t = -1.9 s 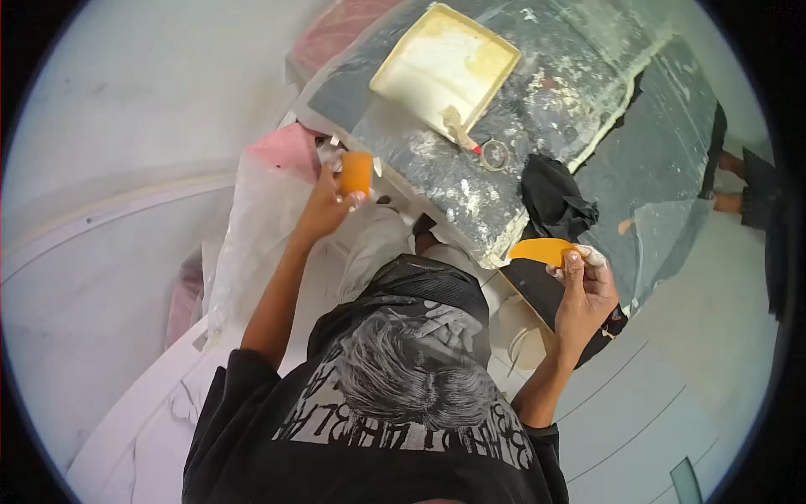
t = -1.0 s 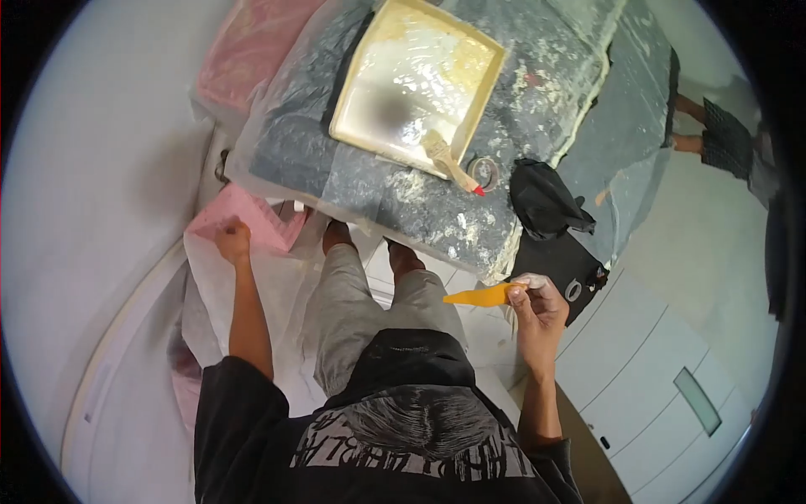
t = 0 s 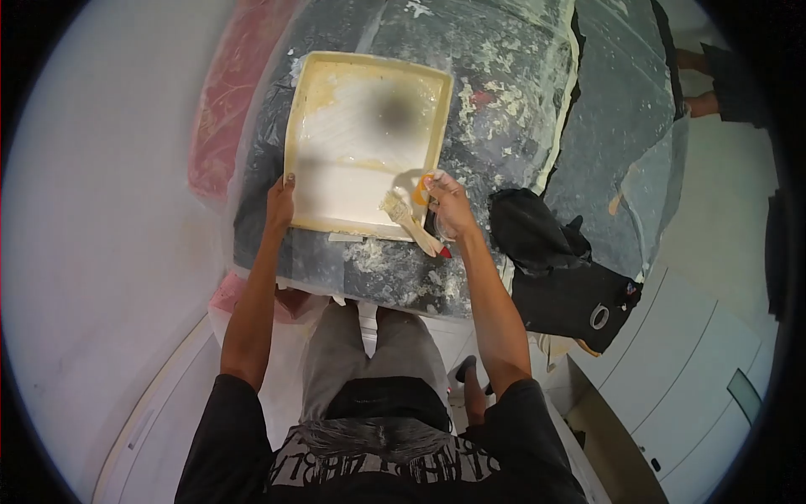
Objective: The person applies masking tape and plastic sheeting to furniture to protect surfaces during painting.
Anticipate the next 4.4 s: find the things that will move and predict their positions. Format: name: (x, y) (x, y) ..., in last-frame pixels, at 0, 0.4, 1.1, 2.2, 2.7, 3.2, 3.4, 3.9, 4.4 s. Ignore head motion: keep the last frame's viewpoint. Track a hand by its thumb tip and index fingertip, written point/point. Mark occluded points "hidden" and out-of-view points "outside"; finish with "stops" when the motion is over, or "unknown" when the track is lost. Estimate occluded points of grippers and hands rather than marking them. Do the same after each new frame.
strip of orange tape: (422, 190) (509, 159) (541, 124) (415, 153) (358, 135) (362, 118) (362, 118) (354, 120) (354, 121)
yellow paint tray: (368, 145) (454, 107) (490, 89) (484, 87) stops
paintbrush with red tip: (412, 223) (490, 198) (524, 159) stops
left hand: (293, 173)/(302, 172) (376, 115)/(378, 118) (433, 80)/(423, 79) (352, 182)/(343, 168) (342, 154)/(326, 147) (350, 129)/(348, 122) (350, 132)/(348, 124) (349, 146)/(346, 119) (369, 146)/(359, 117)
right hand: (428, 178)/(423, 177) (523, 149)/(517, 147) (548, 115)/(545, 114) (416, 144)/(420, 142) (355, 137)/(363, 135) (359, 118)/(368, 116) (365, 120)/(380, 110) (351, 143)/(360, 114) (433, 192)/(432, 188)

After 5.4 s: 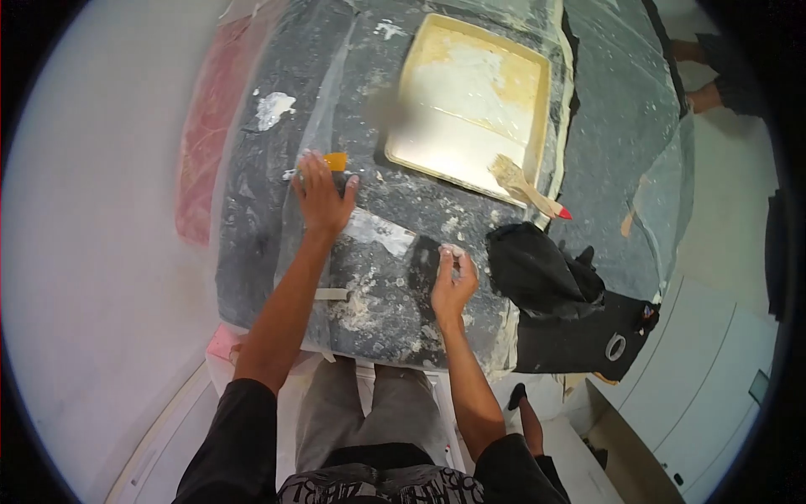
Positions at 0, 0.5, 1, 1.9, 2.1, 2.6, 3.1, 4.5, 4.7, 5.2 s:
orange tape roll: (236, 353) (236, 353) (236, 353) (236, 353) (236, 353) (236, 353) (238, 355) (369, 398) (354, 398) (308, 398)
left hand: (357, 180)/(318, 153) (351, 197)/(324, 172) (264, 339)/(260, 338) (306, 355)/(307, 352) (302, 371)/(309, 369) (273, 388)/(271, 386) (244, 358)/(241, 357) (349, 409)/(355, 397) (331, 416)/(331, 403) (298, 413)/(293, 393)
right hand: (451, 251)/(447, 247) (425, 262)/(421, 258) (404, 298)/(403, 292) (341, 343)/(336, 316) (336, 336)/(334, 305) (322, 371)/(322, 368) (284, 388)/(284, 386) (391, 390)/(376, 383) (388, 377)/(363, 374) (338, 397)/(327, 386)

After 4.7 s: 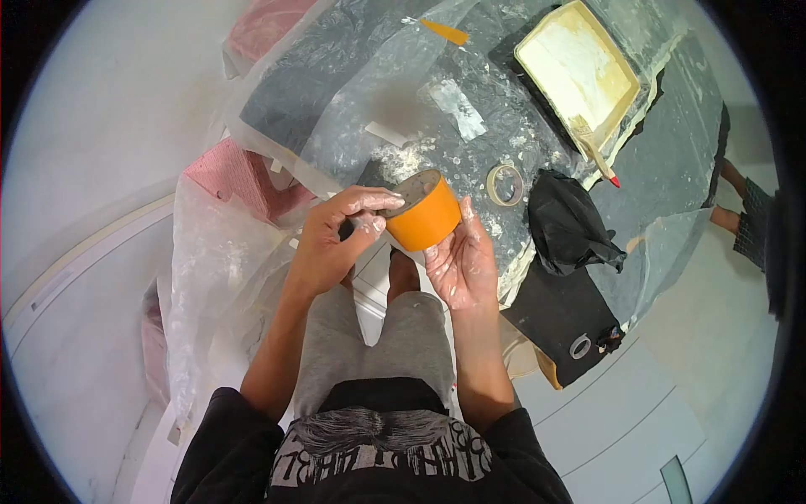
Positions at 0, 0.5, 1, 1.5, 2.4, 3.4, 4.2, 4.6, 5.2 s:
orange tape roll: (422, 210) (352, 194) (348, 185) (375, 201) (390, 200) (388, 216) (377, 237) (380, 242) (369, 248)
left hand: (384, 221)/(395, 202) (331, 206)/(336, 182) (328, 231)/(328, 210) (355, 245)/(360, 223) (357, 226)/(366, 203) (355, 227)/(367, 216) (350, 190)/(379, 195) (359, 196)/(373, 178) (340, 210)/(350, 203)
right hand: (474, 201)/(439, 191) (403, 201)/(383, 192) (359, 232)/(359, 214) (387, 248)/(385, 232) (394, 242)/(401, 224) (410, 236)/(412, 220) (410, 259)/(413, 239) (418, 261)/(412, 244) (405, 258)/(400, 239)

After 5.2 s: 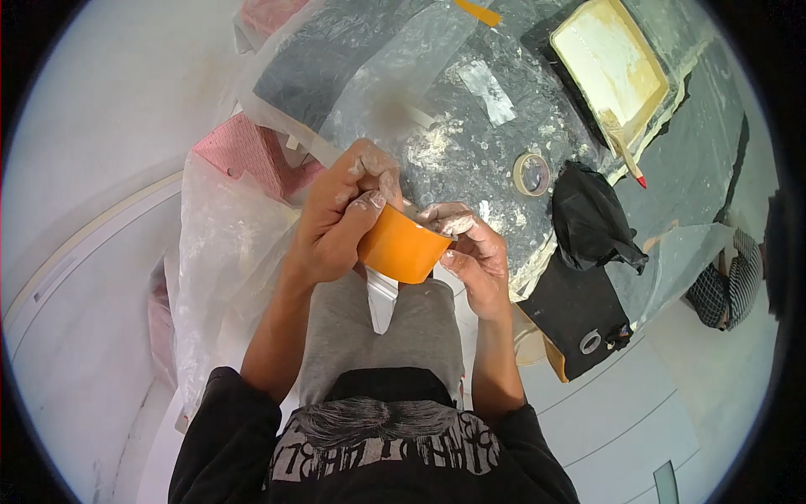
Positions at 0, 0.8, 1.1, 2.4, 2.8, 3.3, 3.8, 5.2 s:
orange tape roll: (404, 243) (385, 237) (390, 239) (386, 255) (416, 219) (474, 209) (472, 224) (443, 222)
left hand: (374, 200)/(388, 193) (373, 178)/(385, 161) (380, 182)/(394, 168) (370, 202)/(379, 188) (368, 208)/(365, 200) (436, 208)/(446, 187) (434, 216)/(436, 208) (407, 203)/(409, 202)
right hand: (441, 254)/(437, 233) (434, 244)/(429, 233) (432, 248)/(430, 232) (425, 260)/(425, 255) (458, 237)/(435, 231) (459, 236)/(464, 228) (444, 248)/(456, 246) (432, 241)/(455, 205)

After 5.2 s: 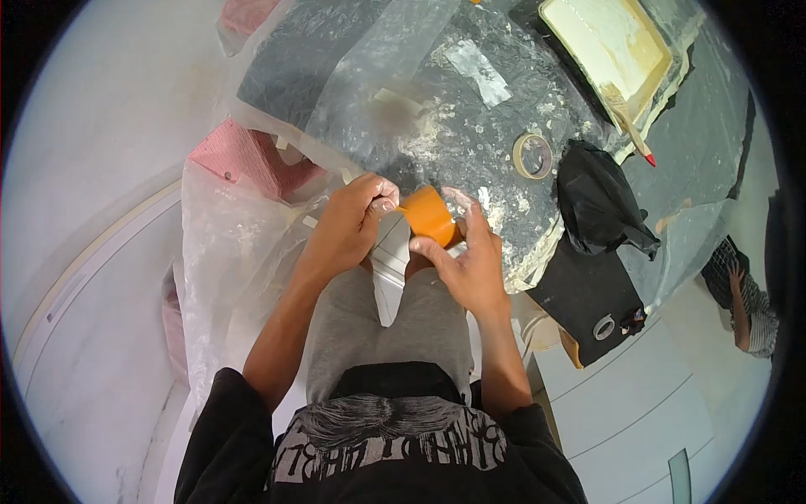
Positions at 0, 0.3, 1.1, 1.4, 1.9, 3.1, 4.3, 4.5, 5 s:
orange tape roll: (429, 217) (424, 203) (417, 163) (402, 153) (399, 152) (447, 158) (421, 176) (427, 189) (431, 194)
left hand: (390, 200)/(393, 198) (377, 173)/(384, 177) (363, 129)/(346, 118) (362, 128)/(350, 117) (348, 128)/(344, 120) (390, 145)/(392, 131) (390, 141)/(394, 124) stops
right hand: (417, 239)/(442, 198) (411, 205)/(432, 176) (404, 159)/(434, 143) (389, 144)/(407, 134) (385, 156)/(414, 140) (410, 149)/(424, 143) (400, 158)/(412, 154) (393, 155)/(424, 153) (401, 146)/(422, 137)

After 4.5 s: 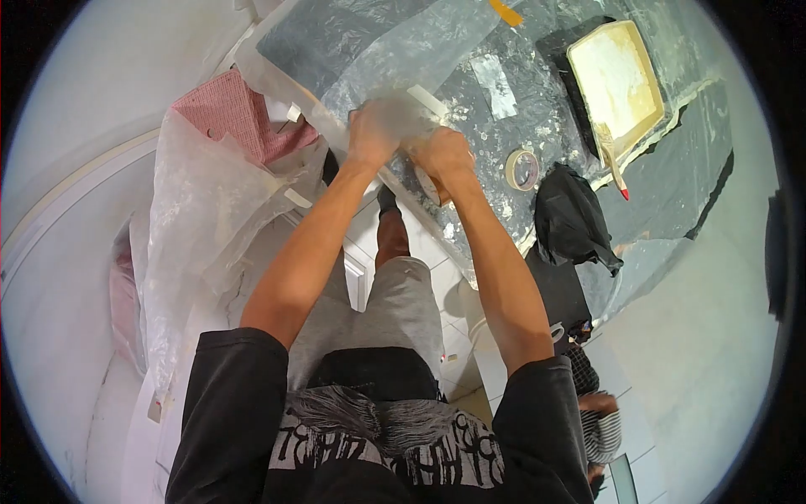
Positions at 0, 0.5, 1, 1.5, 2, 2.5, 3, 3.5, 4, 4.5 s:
orange tape roll: (432, 181) (437, 187) (442, 192) (502, 234) (483, 242) (459, 244) (463, 243) (468, 266) (468, 262) (415, 241)
strip of orange tape: hidden hidden hidden (387, 120) (396, 128) stops
left hand: (406, 129)/(414, 113) (403, 134)/(413, 113) (411, 128)/(413, 110) (423, 178)/(421, 137) (422, 175)/(409, 128) (384, 128)/(357, 92) (464, 248)/(470, 221) (464, 254)/(457, 243) (476, 245)/(470, 245) (420, 220)/(420, 220)
right hand: (408, 142)/(434, 147) (412, 136)/(432, 132) (444, 175)/(447, 173) (513, 213)/(514, 218) (494, 220)/(496, 225) (468, 223)/(470, 223) (473, 233)/(478, 232) (490, 249)/(493, 246) (544, 246)/(582, 251) (604, 247)/(614, 242)

